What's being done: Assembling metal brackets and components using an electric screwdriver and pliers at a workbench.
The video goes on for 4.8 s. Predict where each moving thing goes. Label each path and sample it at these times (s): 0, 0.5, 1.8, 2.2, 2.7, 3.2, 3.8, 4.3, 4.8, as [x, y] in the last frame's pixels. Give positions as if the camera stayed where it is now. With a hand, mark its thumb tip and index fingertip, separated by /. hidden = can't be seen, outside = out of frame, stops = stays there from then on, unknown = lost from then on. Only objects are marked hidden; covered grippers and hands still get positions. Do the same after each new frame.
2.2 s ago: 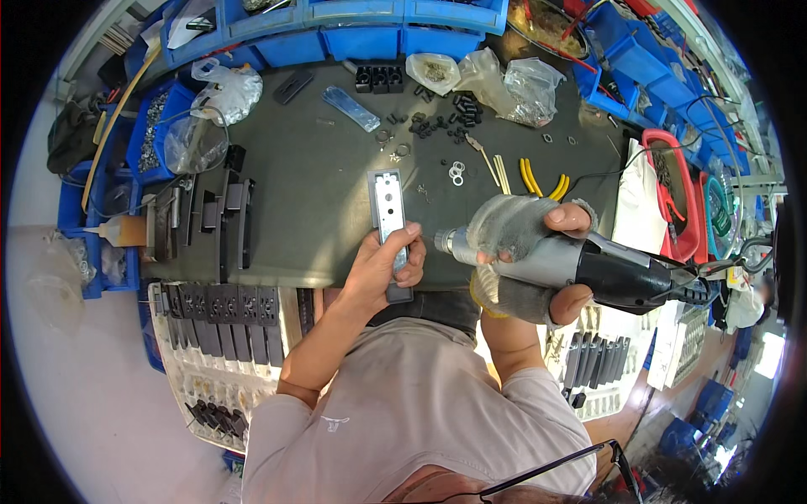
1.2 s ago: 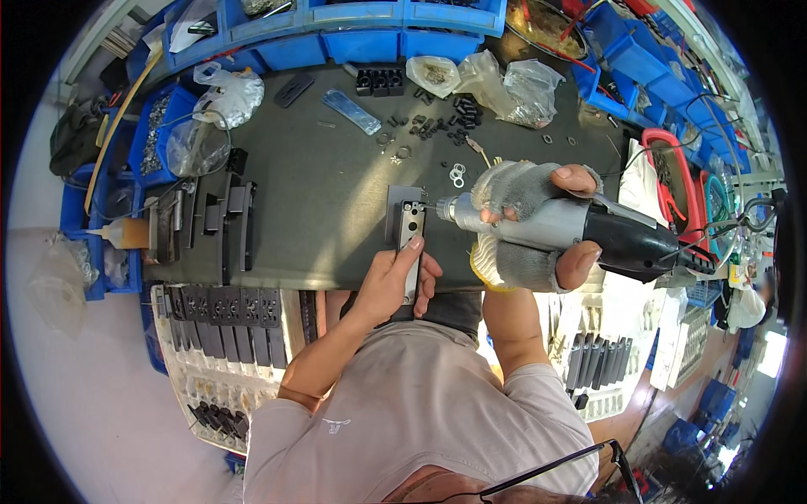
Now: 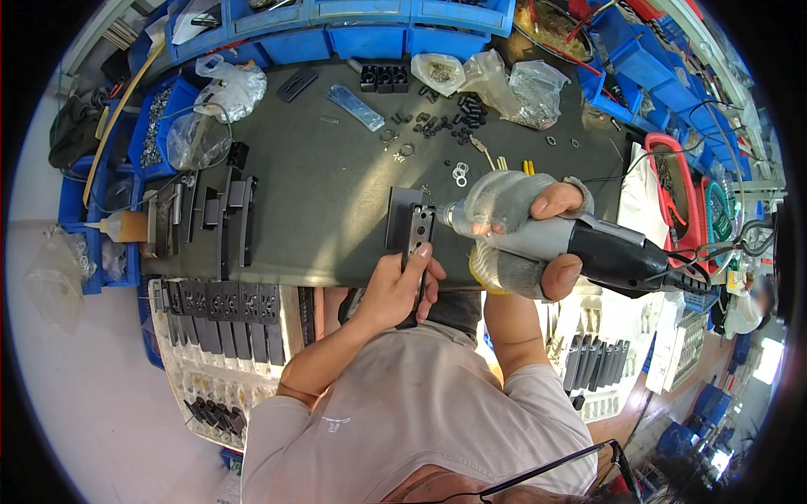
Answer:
grey and black electric screwdriver: [571, 244] [573, 254] [617, 200] [608, 166] [572, 201] [576, 227] [571, 235] [569, 243] [568, 232]
left hand: [426, 245]/[437, 279] [427, 249]/[439, 284] [416, 247]/[434, 279] [407, 236]/[428, 270] [408, 247]/[433, 259] [414, 248]/[438, 269] [419, 254]/[439, 277] [422, 259]/[438, 281] [420, 261]/[436, 282]
right hand: [576, 291]/[538, 209] [574, 282]/[539, 219] [636, 204]/[610, 144] [606, 150]/[611, 141] [631, 213]/[554, 148] [607, 251]/[554, 172] [551, 246]/[542, 189] [547, 244]/[548, 207] [554, 248]/[529, 182]

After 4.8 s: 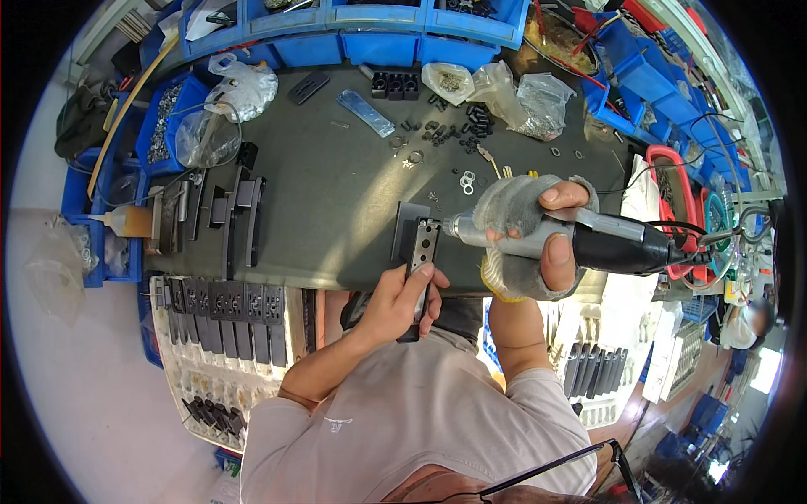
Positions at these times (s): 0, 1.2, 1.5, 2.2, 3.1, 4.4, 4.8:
grey and black electric screwdriver: [572, 239] [612, 189] [618, 163] stops
dark grey handle bracket assembly: [420, 258] [411, 256] [387, 243] [385, 264] [386, 242] [251, 424] [243, 426]
left hand: [427, 266]/[441, 287] [415, 252]/[432, 281] [386, 251]/[381, 275] [382, 295]/[374, 304] [398, 278]/[390, 257] [263, 430]/[243, 423] [250, 439]/[240, 439]
right hand: [561, 254]/[537, 192] [648, 200]/[608, 147] [579, 196]/[591, 200] [432, 264]/[433, 283] [406, 203]/[386, 183] [298, 360]/[293, 343] [321, 363]/[311, 345]

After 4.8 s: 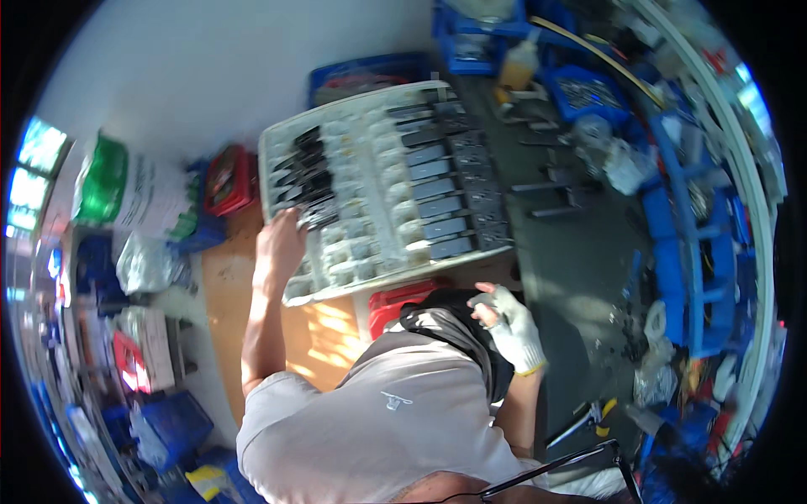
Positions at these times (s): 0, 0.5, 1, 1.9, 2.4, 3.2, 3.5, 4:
dark grey handle bracket assembly: [560, 185] [560, 185] [584, 226] [603, 305] [604, 317] [576, 293] [579, 287] [591, 275]
shiny metal cover plate: [627, 269] [627, 269] [627, 269] [627, 269] [627, 269] [622, 266] [631, 268] [616, 327]
left hand: [305, 227]/[298, 213] [549, 224]/[547, 208] [578, 237]/[575, 237] [585, 315]/[584, 318] [580, 324]/[575, 327] [565, 303]/[564, 305] [569, 295]/[567, 300] [584, 284]/[580, 286]
right hand: [480, 306]/[481, 288] [551, 337]/[550, 327] [600, 352]/[599, 345] [604, 310]/[613, 313] [608, 326]/[614, 322] [619, 277]/[622, 283] [633, 284]/[632, 289] [616, 346]/[612, 335]

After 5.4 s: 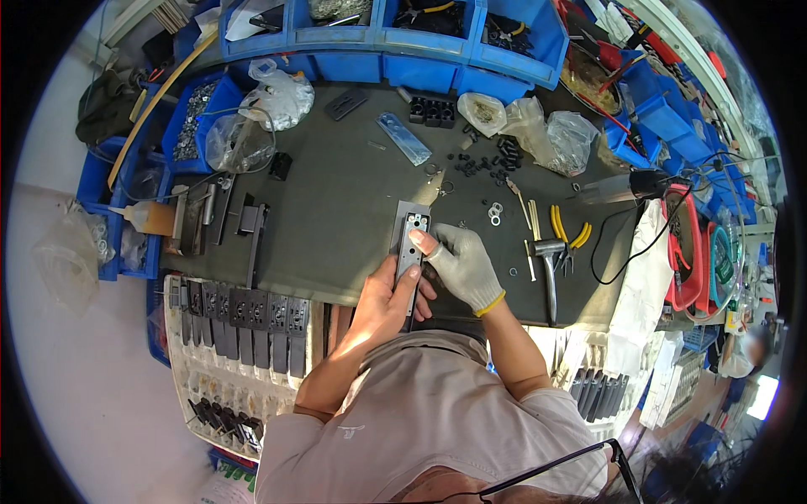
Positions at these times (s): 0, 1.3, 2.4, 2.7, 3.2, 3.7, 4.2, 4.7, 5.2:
grey and black electric screwdriver: [629, 186] [624, 199] [597, 251] [595, 274] [608, 301] [610, 308] [594, 300] [592, 309] [621, 309]
dark grey handle bracket assembly: [409, 256] [401, 227] [440, 214] [424, 234] [426, 246] [425, 252] [435, 255] [435, 257] [422, 223]
shiny metal cover plate: [410, 248] [412, 231] [455, 217] [431, 228] [433, 242] [431, 246] [441, 251] [443, 254] [434, 231]
left hand: [416, 266]/[422, 272] [416, 250]/[416, 248] [450, 231]/[436, 226] [448, 241]/[447, 255] [449, 254]/[434, 272] [440, 261]/[452, 262] [447, 267]/[445, 281] [450, 271]/[446, 287] [441, 249]/[445, 250]
right hand: [420, 234]/[426, 256] [605, 204]/[624, 194] [549, 237]/[558, 203] [544, 250]/[557, 217] [552, 292]/[561, 247] [562, 294]/[569, 247] [545, 286]/[557, 243] [544, 299]/[556, 267] [598, 307]/[599, 245]

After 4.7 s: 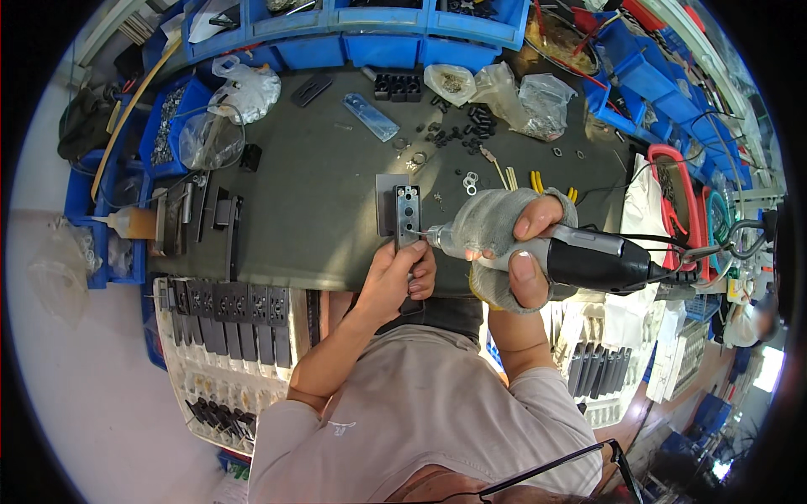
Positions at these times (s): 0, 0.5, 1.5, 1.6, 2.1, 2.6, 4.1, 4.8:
grey and black electric screwdriver: [549, 252] [585, 248] [579, 252] [576, 251] [575, 256] [590, 236] [568, 227] [592, 232]
dark grey handle bracket assembly: [405, 231] [392, 198] [398, 213] [398, 216] [400, 220] [409, 231] [420, 239] [406, 211]
shiny metal cover plate: [409, 224] [402, 203] [401, 205] [401, 208] [402, 213] [411, 230] [424, 237] [413, 213]
left hand: [422, 244]/[419, 261] [414, 223]/[419, 224] [421, 218]/[426, 231] [423, 222]/[429, 237] [428, 223]/[432, 241] [411, 221]/[436, 258] [428, 237]/[442, 270] [430, 232]/[420, 234]
right hand: [511, 259]/[526, 224] [577, 264]/[572, 194] [563, 256]/[560, 202] [561, 259]/[556, 201] [560, 262]/[558, 206] [578, 244]/[569, 181] [546, 221]/[547, 187] [577, 235]/[577, 172]

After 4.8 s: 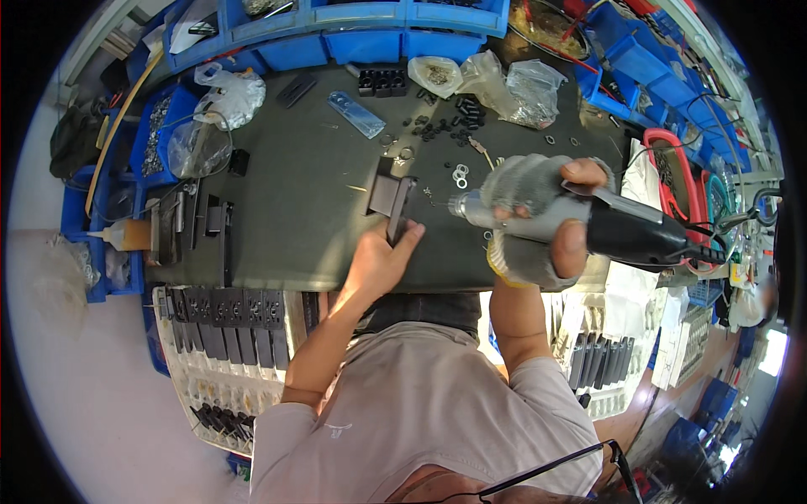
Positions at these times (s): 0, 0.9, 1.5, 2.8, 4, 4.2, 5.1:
grey and black electric screwdriver: [584, 226] [580, 249] [572, 251] [537, 275] [590, 239] [590, 243] [583, 254]
dark grey handle bracket assembly: [395, 208] [397, 217] [395, 222] [392, 208] [426, 174] [409, 178] [397, 218]
shiny metal cover plate: [402, 209] [399, 207] [395, 212] [395, 202] [414, 185] [416, 182] [398, 208]
left hand: [420, 228]/[411, 230] [423, 217]/[427, 227] [420, 224]/[428, 236] [388, 195]/[423, 208] [423, 194]/[414, 183] [417, 200]/[410, 192] [422, 220]/[428, 231]
right hand: [567, 229]/[567, 161] [572, 262]/[554, 199] [559, 268]/[545, 201] [507, 316]/[511, 252] [579, 239]/[576, 192] [576, 246]/[568, 190] [571, 266]/[561, 203]

